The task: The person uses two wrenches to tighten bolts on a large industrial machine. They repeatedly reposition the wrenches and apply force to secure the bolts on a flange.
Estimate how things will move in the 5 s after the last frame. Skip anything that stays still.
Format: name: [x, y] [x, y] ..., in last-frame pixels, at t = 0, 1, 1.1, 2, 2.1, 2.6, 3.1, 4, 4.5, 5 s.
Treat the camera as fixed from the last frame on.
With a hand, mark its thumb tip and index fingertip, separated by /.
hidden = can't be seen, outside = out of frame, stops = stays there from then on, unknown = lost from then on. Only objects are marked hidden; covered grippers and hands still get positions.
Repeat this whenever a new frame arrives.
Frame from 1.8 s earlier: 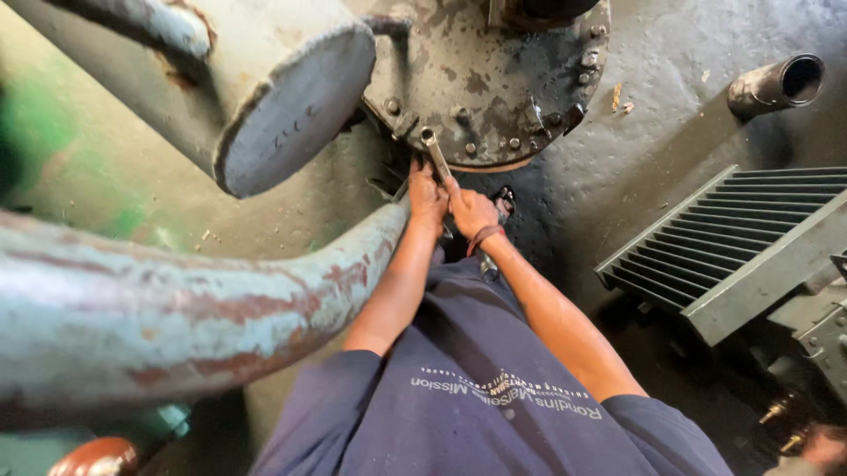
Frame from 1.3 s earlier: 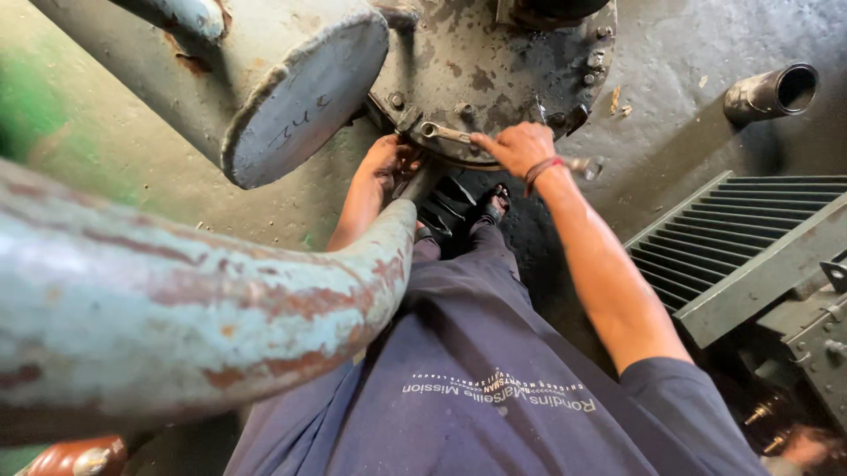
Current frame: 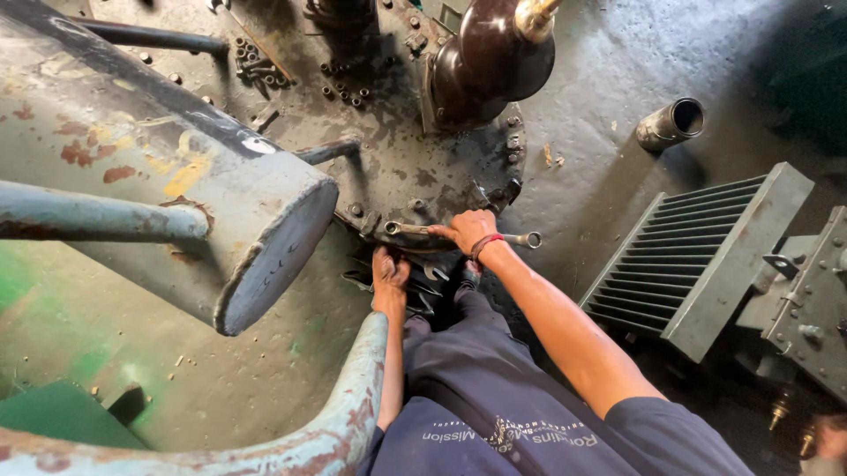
open-ended wrench: [410, 262] [403, 259] [404, 260] [405, 266] [407, 268] [404, 264] [407, 265] [398, 273] [396, 272] [402, 290]

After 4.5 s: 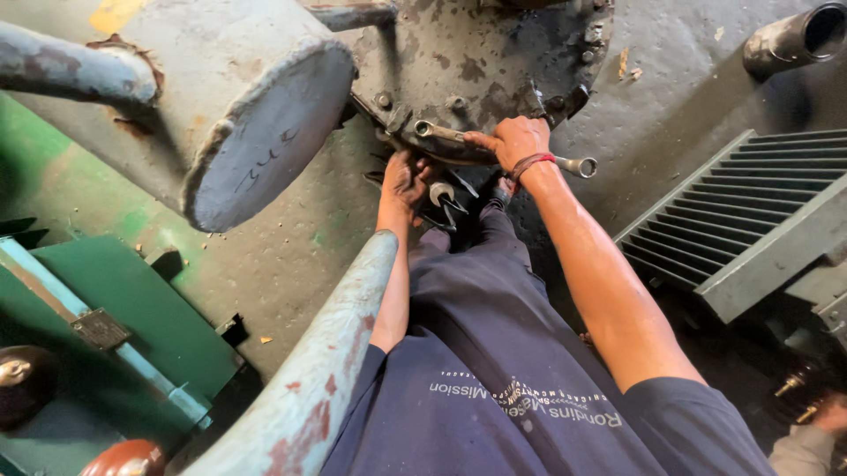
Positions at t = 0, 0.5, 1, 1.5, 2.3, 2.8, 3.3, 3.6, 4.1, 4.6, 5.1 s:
double-ended ring wrench: [502, 147] [503, 147] [503, 147] [497, 178] [464, 166] [486, 119] [492, 112] [489, 127] [508, 113] [473, 161] [459, 186]
open-ended wrench: [423, 178] [428, 199] [415, 197] [419, 190] hidden hidden hidden hidden hidden hidden hidden
left hand: [419, 140]/[419, 138] [419, 154]/[429, 153] [406, 155]/[406, 138] [411, 145]/[414, 137] [416, 104]/[409, 111] [422, 108]/[416, 109] [405, 98]/[415, 102] [430, 107]/[425, 111] [426, 99]/[411, 108] [428, 92]/[415, 105] [434, 99]/[413, 107]
right hand: [467, 138]/[506, 148] [465, 138]/[504, 147] [467, 139]/[506, 147] [481, 157]/[497, 172] [458, 150]/[474, 160] [461, 132]/[489, 135] [462, 123]/[485, 129] [457, 138]/[480, 144] [458, 125]/[488, 134] [451, 136]/[472, 154] [448, 165]/[465, 177]

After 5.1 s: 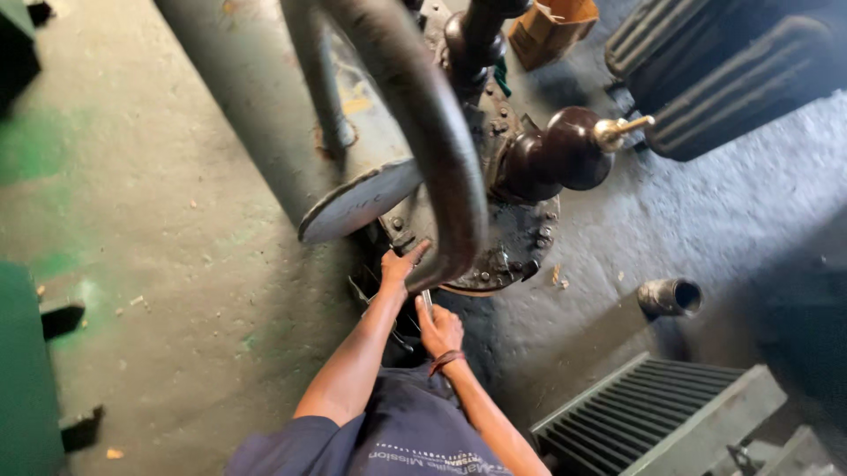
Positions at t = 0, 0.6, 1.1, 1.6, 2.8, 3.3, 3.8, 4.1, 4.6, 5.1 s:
double-ended ring wrench: [430, 312] [451, 278] [490, 246] [467, 260] [472, 275] [472, 274] [460, 299] [468, 273] [440, 308] [470, 262]
left hand: [431, 241]/[410, 243] [432, 231]/[408, 242] [429, 225]/[402, 241] [426, 225]/[421, 242] [417, 238]/[408, 242] [417, 235]/[404, 244] [412, 237]/[408, 257] [412, 239]/[402, 257] [406, 232]/[398, 259] [410, 242]/[406, 253]
right hand: [427, 291]/[435, 307] [447, 273]/[458, 292] [464, 239]/[484, 236] [457, 256]/[479, 273] [464, 273]/[480, 286] [464, 266]/[485, 290] [452, 290]/[468, 313] [453, 265]/[483, 285] [440, 303]/[446, 329] [454, 259]/[486, 273]

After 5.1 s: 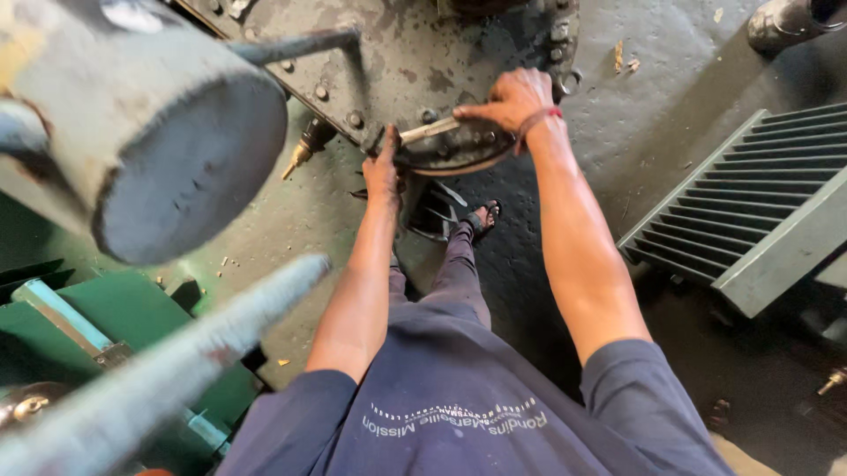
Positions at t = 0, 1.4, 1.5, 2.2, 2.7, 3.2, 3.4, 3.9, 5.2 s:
double-ended ring wrench: [476, 115] [477, 116] [477, 114] [444, 122] [470, 170] [485, 127] [485, 149] [487, 129] [484, 130]
open-ended wrench: hidden hidden hidden [395, 190] [400, 200] hidden hidden hidden [457, 213]
left hand: [392, 125]/[398, 138] [396, 138]/[397, 146] [395, 137]/[396, 145] [396, 89]/[380, 104] [389, 100]/[406, 118] [396, 128]/[397, 135] [399, 132]/[399, 139] [398, 106]/[394, 109] [424, 179]/[437, 176]
right hand: [453, 122]/[503, 119] [459, 121]/[508, 115] [459, 120]/[508, 115] [443, 128]/[498, 142] [462, 165]/[488, 184] [470, 131]/[515, 137] [471, 144]/[509, 154] [465, 147]/[506, 142] [493, 172]/[513, 167]

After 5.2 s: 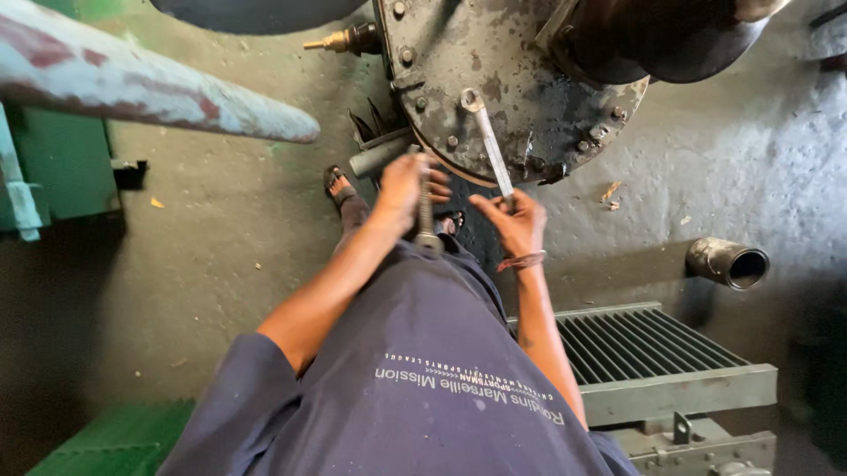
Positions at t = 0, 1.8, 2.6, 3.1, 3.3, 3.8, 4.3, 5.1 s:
double-ended ring wrench: [496, 161] [530, 121] [538, 108] [541, 115] [537, 117] [528, 118] [511, 164] [491, 167]
open-ended wrench: [425, 205] [524, 116] stops
left hand: [421, 158]/[432, 164] [475, 35]/[475, 27] [445, 161]/[450, 145] [443, 159]/[453, 145] [442, 154]/[447, 134] [426, 159]/[432, 143] [436, 154]/[441, 138] [438, 157]/[449, 143]
right hand: [477, 197]/[493, 205] [516, 150]/[537, 166] [520, 138]/[543, 154] [518, 133]/[543, 153] [523, 129]/[546, 152] [524, 130]/[545, 140] [518, 173]/[516, 196] [495, 171]/[499, 192]

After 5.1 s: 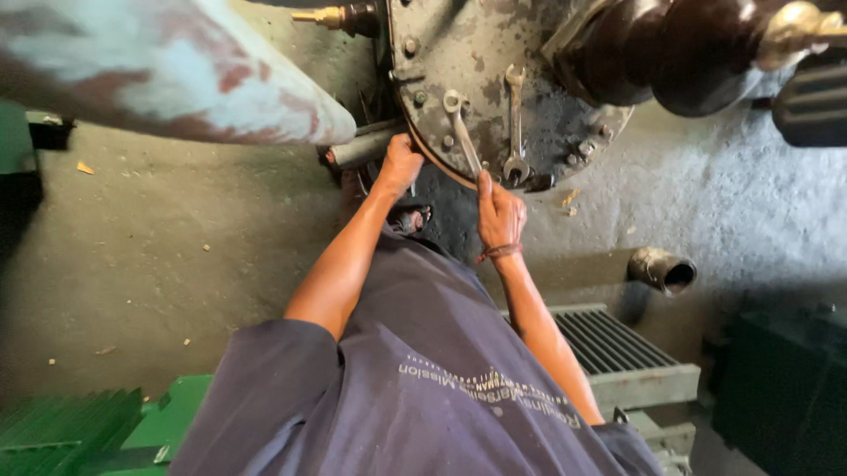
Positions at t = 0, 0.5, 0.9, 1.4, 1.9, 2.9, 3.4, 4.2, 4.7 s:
double-ended ring wrench: [476, 169] [455, 145] [455, 143] [438, 145] [431, 144] [433, 143] [440, 145] stops
left hand: [421, 153]/[432, 139] [439, 141]/[438, 127] [435, 138]/[435, 128] [422, 141]/[424, 128] [424, 138]/[421, 127] [421, 140]/[423, 132] [424, 136]/[433, 126] [430, 129]/[442, 123] [426, 132]/[440, 124]
right hand: [481, 175]/[481, 195] [452, 137]/[462, 159] [451, 134]/[460, 158] [438, 139]/[448, 163] [430, 136]/[442, 164] [431, 134]/[443, 163] [436, 138]/[447, 160] stops

